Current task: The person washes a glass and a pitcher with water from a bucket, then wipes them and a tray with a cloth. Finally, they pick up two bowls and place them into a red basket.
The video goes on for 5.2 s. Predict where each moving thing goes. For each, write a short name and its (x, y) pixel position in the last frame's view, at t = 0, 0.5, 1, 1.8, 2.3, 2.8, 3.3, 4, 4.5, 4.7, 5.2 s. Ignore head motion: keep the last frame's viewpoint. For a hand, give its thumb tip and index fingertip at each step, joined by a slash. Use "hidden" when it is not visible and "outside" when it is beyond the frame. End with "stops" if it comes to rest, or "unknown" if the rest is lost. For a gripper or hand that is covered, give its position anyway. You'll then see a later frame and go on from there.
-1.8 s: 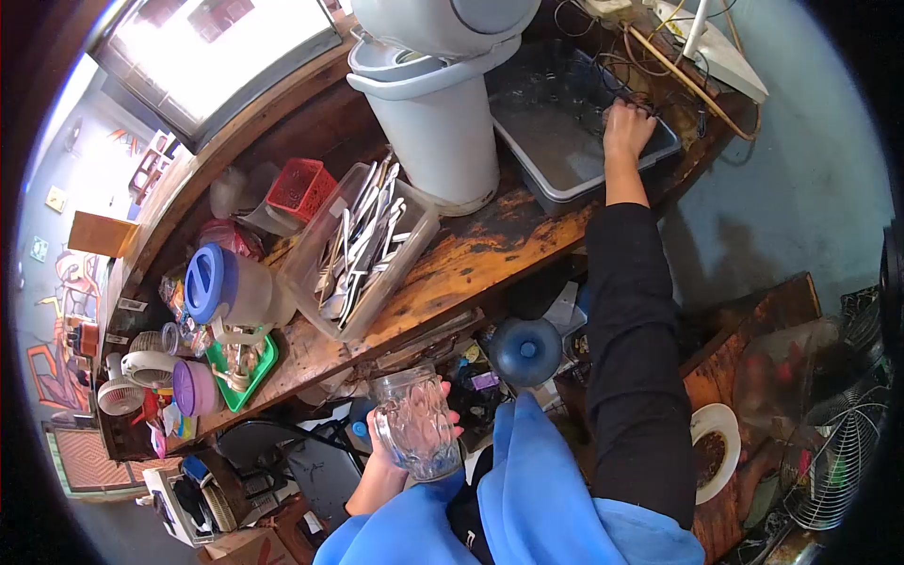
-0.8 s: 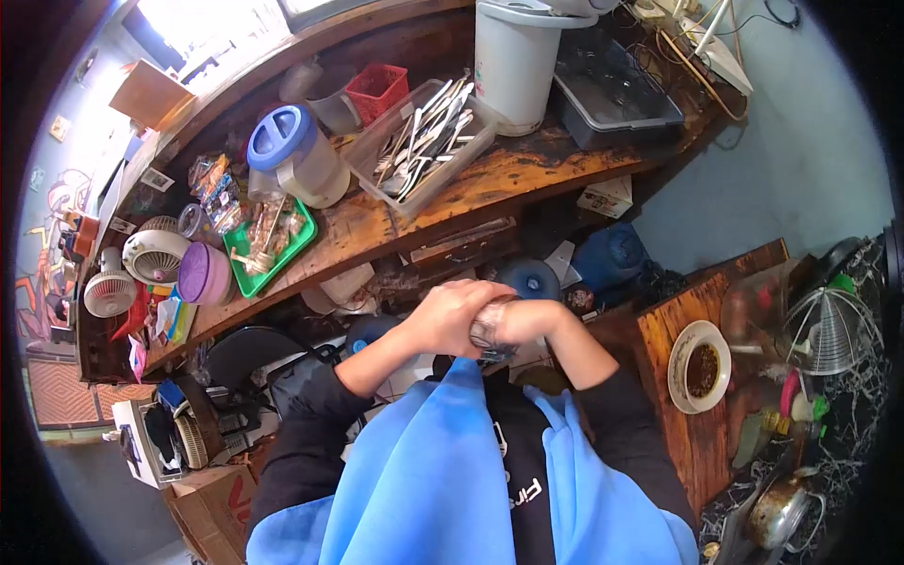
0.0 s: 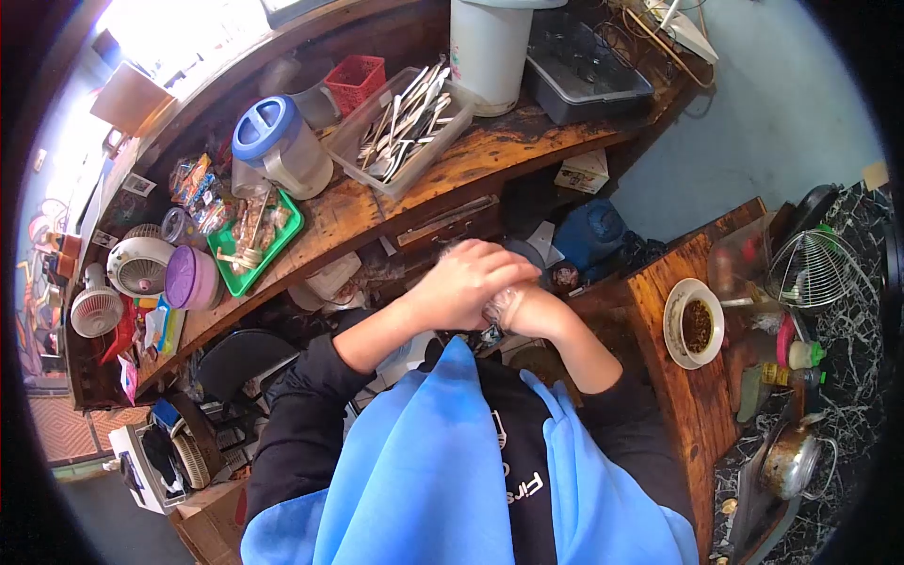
patterned clear glass mug: (497, 307) (468, 276) (450, 279) (456, 255) (496, 283) (453, 249) (457, 254) (465, 264) (486, 294) (503, 273) (562, 104)
red and white checked cloth: (501, 307) (561, 233) (465, 234) (483, 228) (546, 264) (500, 253) (522, 251) (520, 229) (504, 300) (542, 270) (634, 174)
left hand: (484, 308)/(529, 268) (465, 279)/(473, 237) (438, 259)/(472, 245) (449, 264)/(471, 249) (477, 263)/(496, 263) (428, 260)/(469, 234) (441, 263)/(466, 225) (481, 293)/(460, 235) (471, 320)/(503, 274) (503, 299)/(513, 240) (585, 113)/(553, 84)
right hand: (480, 299)/(463, 277) (561, 266)/(552, 234) (453, 300)/(459, 242) (459, 292)/(472, 253) (545, 221)/(538, 213) (501, 250)/(489, 238) (532, 240)/(505, 224) (510, 284)/(511, 276) (506, 340)/(493, 333) (505, 316)/(504, 278) (619, 163)/(613, 161)

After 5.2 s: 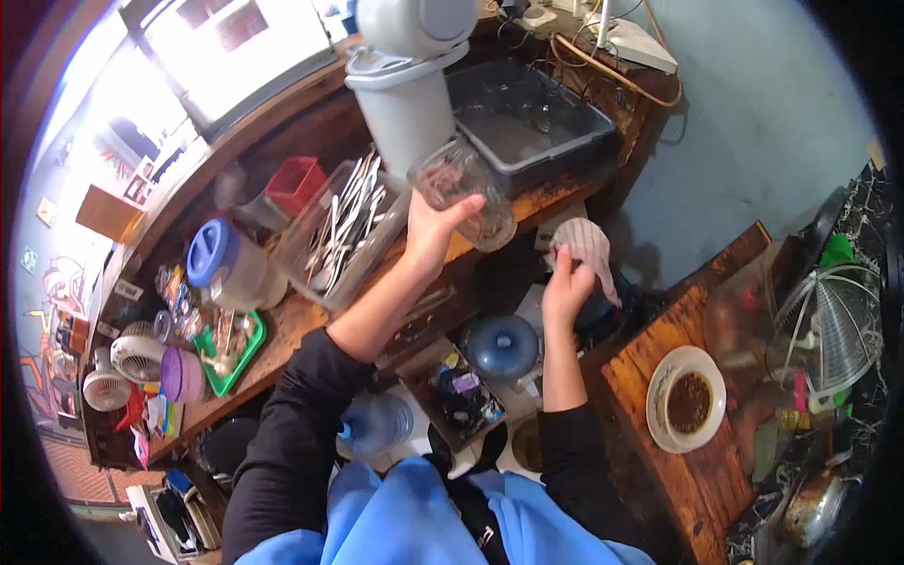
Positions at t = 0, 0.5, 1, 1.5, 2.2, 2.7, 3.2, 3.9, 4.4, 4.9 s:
patterned clear glass mug: (463, 194) (481, 90) (448, 106) (455, 108) hidden hidden hidden hidden hidden hidden
red and white checked cloth: (585, 250) (562, 144) (557, 140) (558, 134) (385, 430) (301, 516) (251, 519) (233, 435) (224, 448) (224, 448)
left hand: (487, 201)/(455, 168) (507, 99)/(464, 94) (455, 102)/(440, 102) (477, 97)/(446, 106) (368, 427)/(346, 395) (284, 539)/(275, 539) (225, 531)/(222, 531) (200, 435)/(198, 435) (218, 494)/(205, 493) outside
right hand: (562, 242)/(558, 238) (527, 134)/(527, 139) (527, 135)/(527, 138) (528, 131)/(531, 130) (379, 412)/(384, 409) (301, 515)/(292, 503) (257, 498)/(250, 489) (232, 412)/(233, 404) (223, 449)/(218, 431) outside

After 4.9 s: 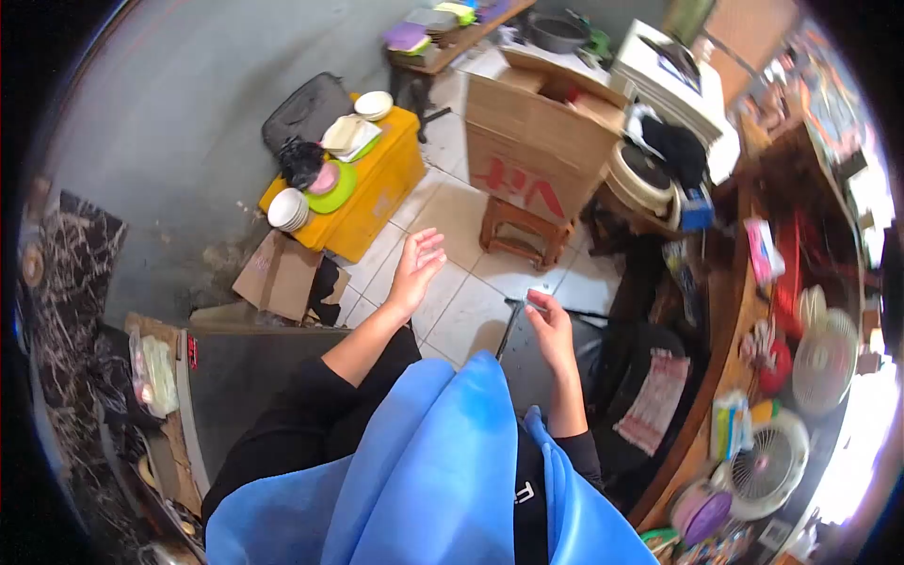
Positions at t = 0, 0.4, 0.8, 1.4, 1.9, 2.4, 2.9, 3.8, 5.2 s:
left hand: (442, 259)/(434, 231) (320, 145)/(322, 133) (323, 91)/(328, 88) outside outside outside outside outside/(680, 3) (664, 9)/(661, 11)
right hand: (527, 308)/(531, 293) (388, 165)/(393, 161) (376, 83)/(382, 78) outside outside outside outside (699, 10)/(699, 12) (685, 10)/(683, 11)

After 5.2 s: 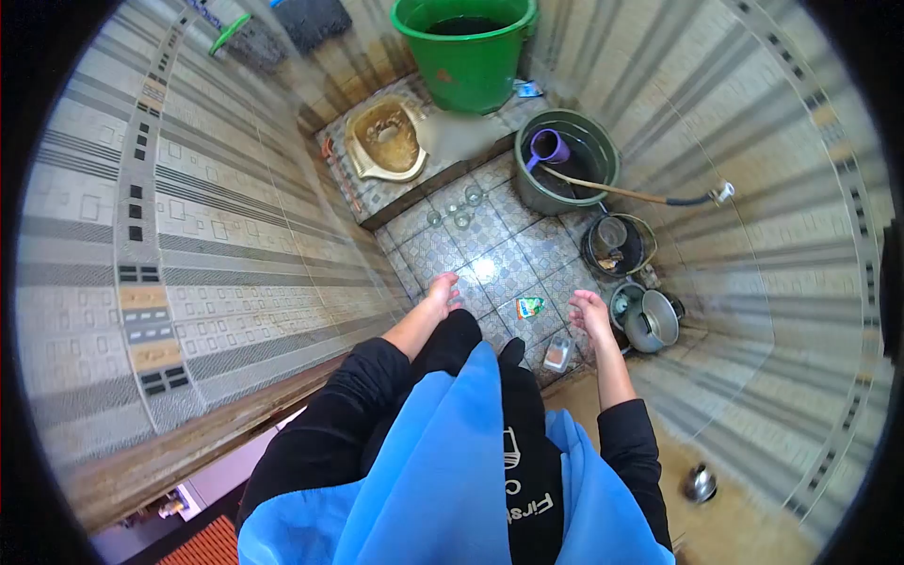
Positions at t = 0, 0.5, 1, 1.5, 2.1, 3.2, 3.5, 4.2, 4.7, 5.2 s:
plain clear glass mug: (462, 220) (462, 220) (462, 220) (455, 229) (407, 241) (290, 508) (237, 436) (144, 384) (124, 400) (112, 399)
patterned clear glass mug: (473, 195) (473, 195) (475, 196) (490, 217) (456, 222) (279, 420) (286, 366) (157, 350) (123, 367) (111, 374)
left hand: (458, 276)/(457, 273) (469, 222)/(471, 226) (461, 218)/(475, 218) (457, 235)/(463, 240) (405, 255)/(409, 274) (291, 510)/(305, 504) (234, 429)/(246, 426) (150, 383)/(152, 381) (130, 403)/(130, 405) (117, 400)/(116, 400)
right hand: (576, 297)/(576, 291) (492, 212)/(498, 212) (477, 195)/(485, 191) (489, 221)/(495, 224) (480, 228)/(462, 191) (283, 431)/(263, 408) (273, 365)/(271, 341) (154, 351)/(147, 334) (121, 368)/(116, 359) (109, 374)/(109, 373)

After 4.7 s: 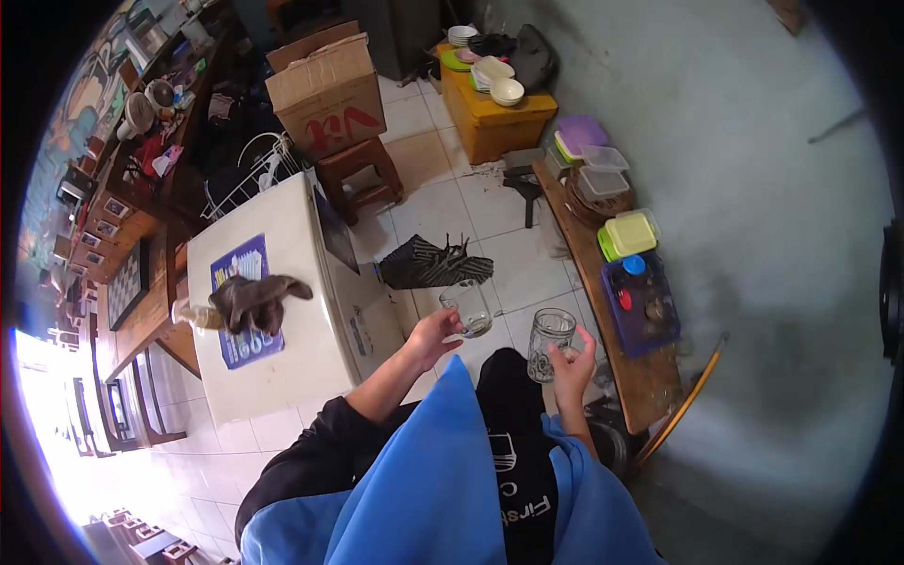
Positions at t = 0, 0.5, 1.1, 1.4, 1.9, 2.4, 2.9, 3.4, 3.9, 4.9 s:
red and white checked cloth: hidden (218, 108) (218, 108) (218, 108) (218, 108) (218, 108) (218, 108) (218, 108) (215, 110) (234, 44)
plain clear glass mug: (466, 309) (460, 136) (415, 39) (397, 16) (368, 7) (303, 22) (264, 50) (253, 66) (245, 68) (231, 56)
patterned clear glass mug: (549, 343) (525, 136) (451, 33) (429, 11) outside (319, 9) (264, 35) (252, 63) (246, 66) (232, 50)
left hand: (452, 309)/(450, 321) (457, 136)/(459, 141) (417, 41)/(421, 44) (400, 15)/(407, 19) (360, 10)/(363, 9) (310, 16)/(313, 15) (276, 36)/(274, 40) (253, 64)/(257, 62) (246, 66)/(252, 63) (234, 52)/(239, 49)
right hand: (551, 348)/(576, 327) (528, 143)/(529, 142) (449, 31)/(445, 36) (427, 13)/(424, 15) outside (319, 9)/(314, 12) (269, 36)/(264, 39) (225, 79)/(224, 81) (216, 98)/(217, 100) (239, 37)/(229, 40)

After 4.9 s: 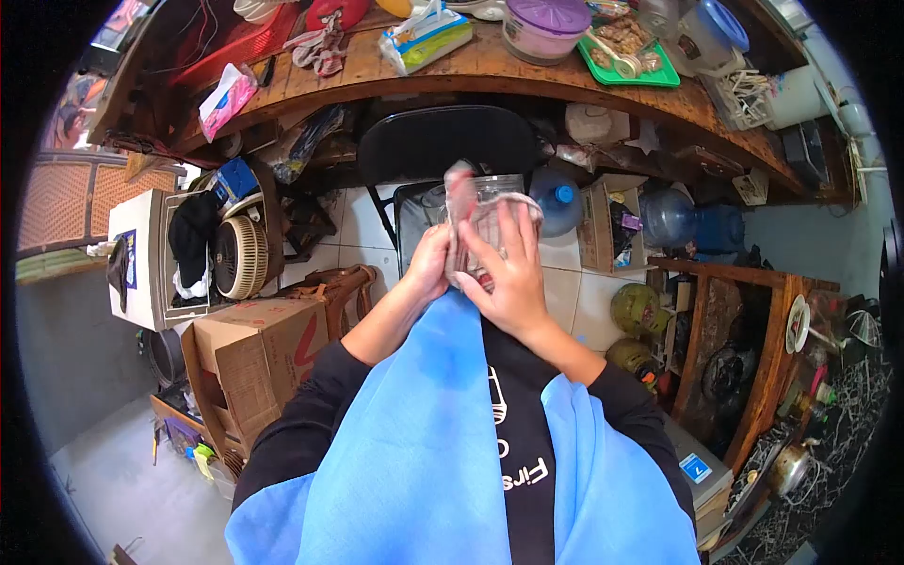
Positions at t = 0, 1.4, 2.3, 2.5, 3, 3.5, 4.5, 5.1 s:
red and white checked cloth: (473, 226) (535, 261) (496, 263) (499, 256) (561, 240) (517, 257) (523, 256) (606, 198)
plain clear glass mug: (435, 209) (426, 183) (483, 202) (484, 198) (485, 190) (474, 209) (452, 200) (485, 180)
patterned clear glass mug: (500, 205) (488, 201) (492, 261) (496, 259) (509, 242) (522, 207) (513, 196) (538, 223)
left hand: (456, 219)/(463, 237) (470, 243)/(436, 244) (443, 265)/(446, 261) (446, 264)/(449, 260) (480, 267)/(457, 248) (477, 202)/(468, 244) (516, 240)/(476, 242) (505, 251)/(477, 246)
right hand: (474, 259)/(480, 214) (563, 252)/(554, 238) (455, 274)/(444, 245) (469, 265)/(457, 233) (539, 254)/(534, 237) (494, 292)/(505, 271) (561, 237)/(540, 213) (616, 262)/(606, 227)

